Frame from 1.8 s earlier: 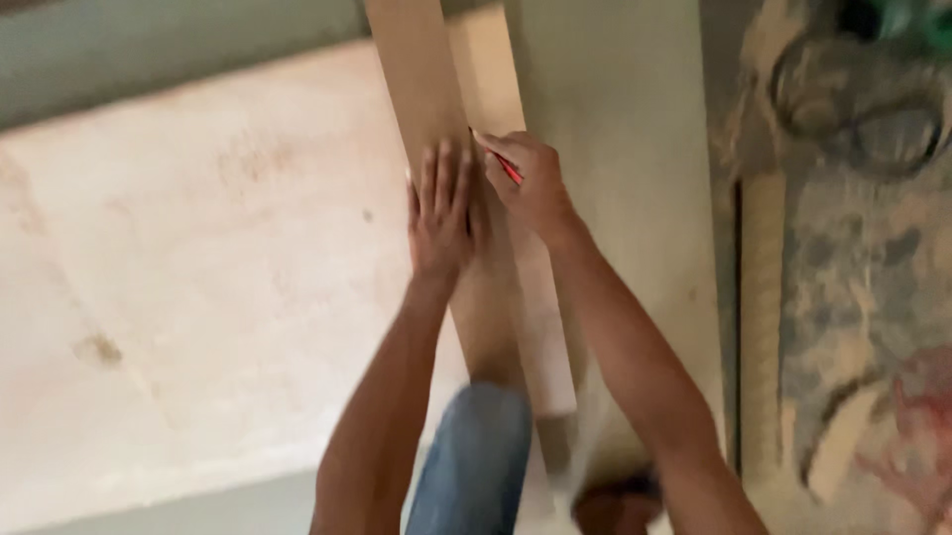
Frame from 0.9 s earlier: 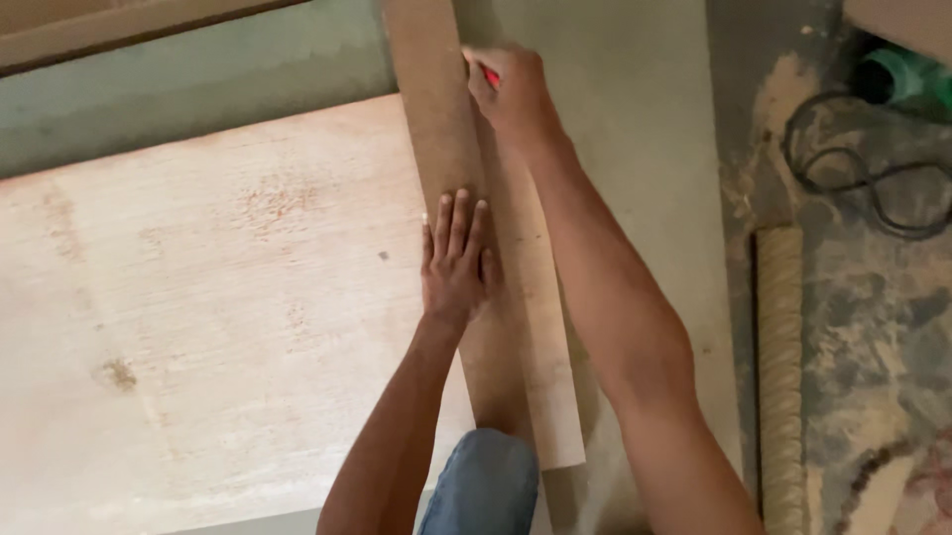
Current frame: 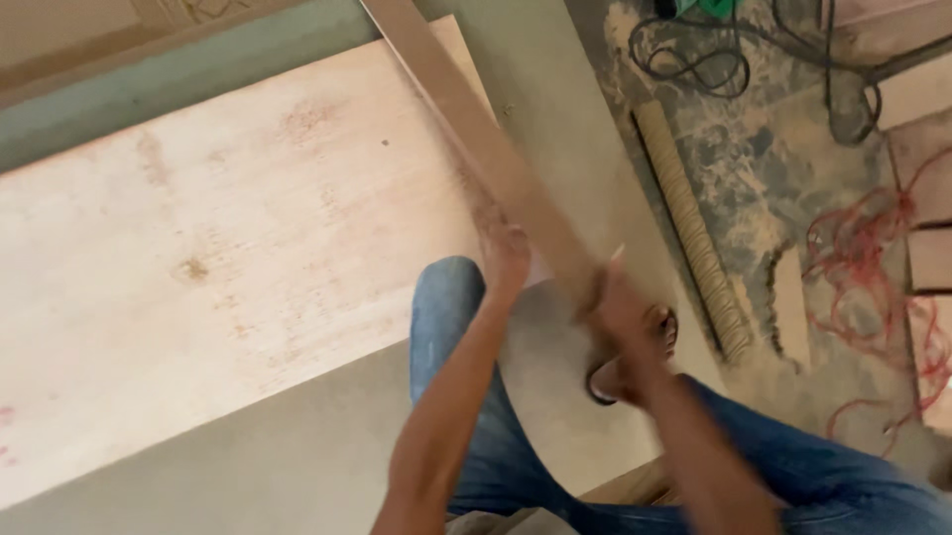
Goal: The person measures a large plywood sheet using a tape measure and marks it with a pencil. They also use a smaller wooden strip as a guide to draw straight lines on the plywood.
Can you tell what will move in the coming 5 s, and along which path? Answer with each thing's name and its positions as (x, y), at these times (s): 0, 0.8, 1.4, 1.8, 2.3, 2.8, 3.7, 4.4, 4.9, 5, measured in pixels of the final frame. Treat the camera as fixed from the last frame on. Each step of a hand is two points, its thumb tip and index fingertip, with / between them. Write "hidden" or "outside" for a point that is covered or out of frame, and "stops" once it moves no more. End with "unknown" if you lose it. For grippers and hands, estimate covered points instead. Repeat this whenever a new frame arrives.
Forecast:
long wooden strip: (473, 131) (495, 103) (226, 30) (53, 41) outside (156, 9) (156, 9) (156, 9) (156, 9) hidden
red pencil: (610, 270) (558, 185) (516, 116) outside outside (38, 155) (10, 185) (9, 185) (399, 111) (477, 93)
yellow and black tape measure: hidden outside outside outside outside outside outside (120, 232) (263, 249) (240, 241)
left hand: (517, 227)/(503, 205) (369, 231)/(365, 214) (262, 224)/(256, 220) (208, 169)/(169, 168) (183, 160)/(149, 164) (201, 167)/(172, 172) outside (170, 224)/(138, 231) (305, 237)/(275, 248) (280, 232)/(247, 243)
right hand: (597, 292)/(640, 243) (662, 277)/(712, 237) (494, 168)/(506, 114) (301, 46)/outside outside (50, 168)/(17, 153) (22, 204)/outside (20, 206)/outside (372, 114)/(366, 113) (457, 90)/(449, 86)

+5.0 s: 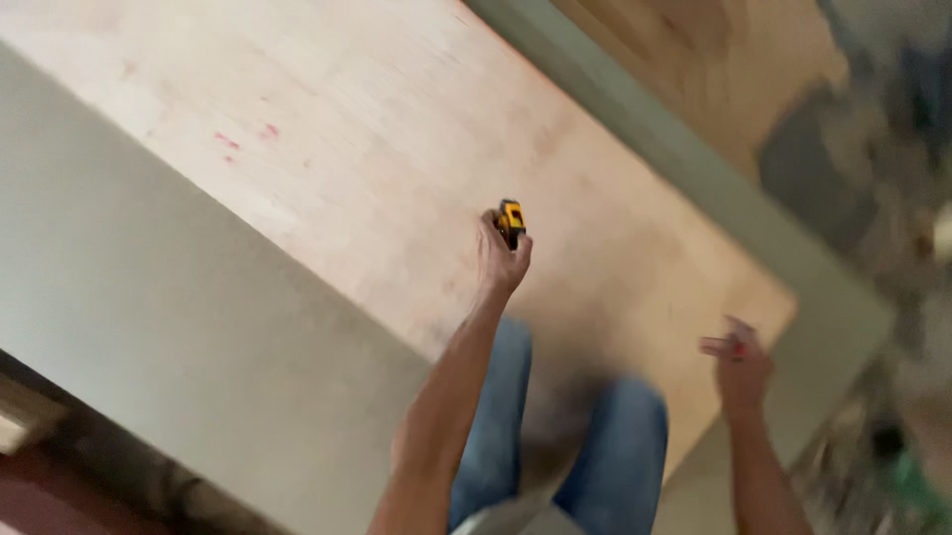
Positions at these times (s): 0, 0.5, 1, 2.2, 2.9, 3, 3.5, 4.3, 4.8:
red pencil: (736, 349) (615, 377) (590, 405) (618, 432) (578, 393) (576, 396) (565, 401) (550, 399) (559, 304)
yellow and black tape measure: (510, 223) (545, 333) (494, 396) (488, 402) (488, 402) (488, 402) (488, 402) (534, 362) (571, 329)
large plywood sheet: (357, 149) (357, 149) (357, 149) (431, 138) (424, 99) (358, 47) stops
left hand: (520, 236)/(495, 212) (555, 335)/(538, 315) (489, 370)/(455, 346) (460, 318)/(461, 313) (512, 325)/(512, 311) (524, 335)/(526, 324) (539, 378)/(541, 367) (502, 411)/(488, 376) (566, 336)/(571, 325)
right hand: (729, 332)/(724, 318) (609, 369)/(609, 359) (588, 408)/(604, 406) (620, 424)/(611, 427) (578, 379)/(569, 377) (576, 384)/(576, 376) (563, 389)/(563, 377) (548, 397)/(544, 384) (582, 338)/(582, 328)

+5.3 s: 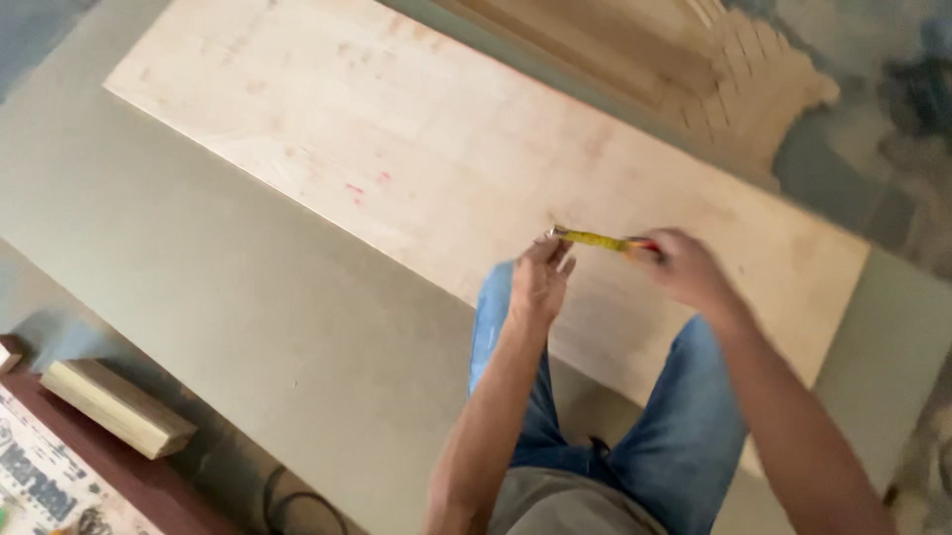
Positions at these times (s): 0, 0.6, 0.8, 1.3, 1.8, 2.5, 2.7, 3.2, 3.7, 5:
red pencil: (643, 245) (670, 152) (570, 85) hidden hidden hidden hidden hidden hidden hidden
yellow and black tape measure: (649, 251) (660, 118) (563, 88) (473, 38) (461, 34) (454, 21) stops
left hand: (553, 232)/(556, 220) (392, 29)/(393, 28) (418, 33)/(409, 31) (417, 33)/(402, 7) (416, 22)/(397, 3) (417, 18)/outside (417, 21)/outside (420, 25)/outside (415, 21)/outside (412, 15)/outside
right hand: (635, 255)/(642, 242) (649, 150)/(659, 157) (551, 84)/(567, 101) (460, 34)/(475, 50) (445, 27)/(465, 42) (440, 21)/(453, 32) stops

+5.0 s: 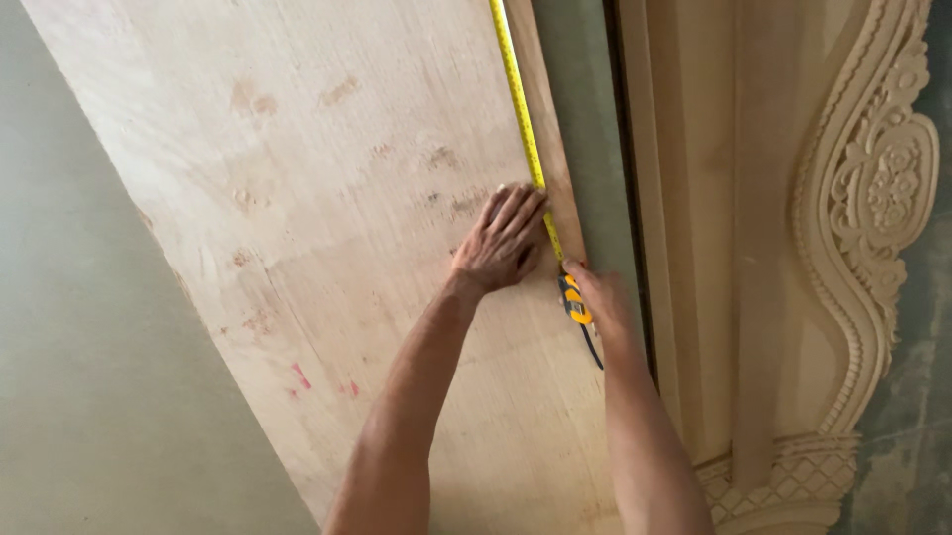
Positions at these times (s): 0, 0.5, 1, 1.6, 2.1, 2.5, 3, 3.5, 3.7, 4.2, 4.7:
red pencil: hidden (589, 292) (603, 395) (608, 414) (607, 412) (612, 419) (609, 425) (609, 416) stops
yellow and black tape measure: (576, 299) (574, 319) (593, 400) (598, 419) (598, 418) (604, 421) (602, 425) (601, 420) stops
left hand: (535, 248)/(544, 199) (530, 246)/(541, 203) (530, 243)/(540, 204) (530, 253)/(550, 213) (531, 249)/(547, 212) (529, 248)/(549, 218) (531, 249)/(554, 212) (533, 252)/(549, 219) stops
right hand: (566, 260)/(566, 285) (573, 294)/(574, 312) (591, 395)/(597, 379) (600, 409)/(600, 396) (600, 410)/(600, 399) (607, 415)/(605, 405) (603, 419)/(603, 411) (600, 413)/(602, 402) stops

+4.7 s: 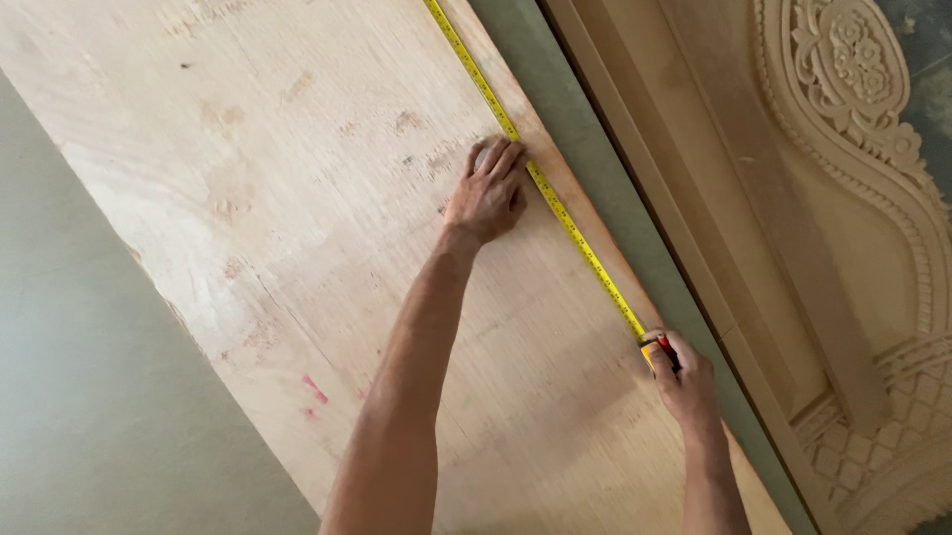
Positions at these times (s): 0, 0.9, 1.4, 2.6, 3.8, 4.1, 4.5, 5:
red pencil: (665, 345) (665, 352) (654, 341) (644, 323) (729, 472) outside outside outside
yellow and black tape measure: (656, 354) (659, 359) (652, 350) (641, 338) (727, 483) outside outside outside
left hand: (519, 192)/(524, 153) (507, 190)/(529, 156) (510, 187)/(532, 150) (511, 199)/(528, 157) (597, 324)/(629, 321) (593, 327)/(625, 321) (582, 322)/(617, 314) outside/(741, 534)
right hand: (652, 344)/(652, 340) (655, 350)/(653, 339) (643, 342)/(647, 339) (628, 325)/(640, 332) (717, 469)/(728, 477) outside outside outside

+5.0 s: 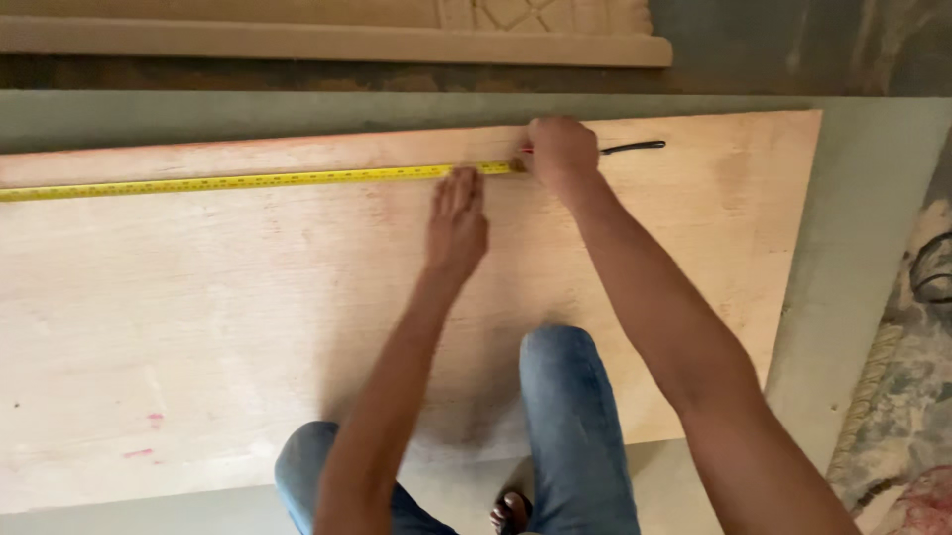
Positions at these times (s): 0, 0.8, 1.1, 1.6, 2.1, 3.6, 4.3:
red pencil: (527, 149) (774, 133) (828, 121) (802, 122) (799, 118) stops
yellow and black tape measure: (538, 162) (777, 142) (828, 138) (812, 141) (810, 139) stops
left hand: (473, 211)/(472, 172) (480, 207)/(489, 161) (488, 202)/(498, 160) (491, 203)/(502, 160) (491, 206)/(496, 162) (741, 191)/(750, 147) (733, 200)/(749, 148)
right hand: (523, 157)/(531, 146) (750, 150)/(771, 136) (800, 137)/(825, 125) (783, 143)/(815, 126) (783, 142)/(805, 122) stops

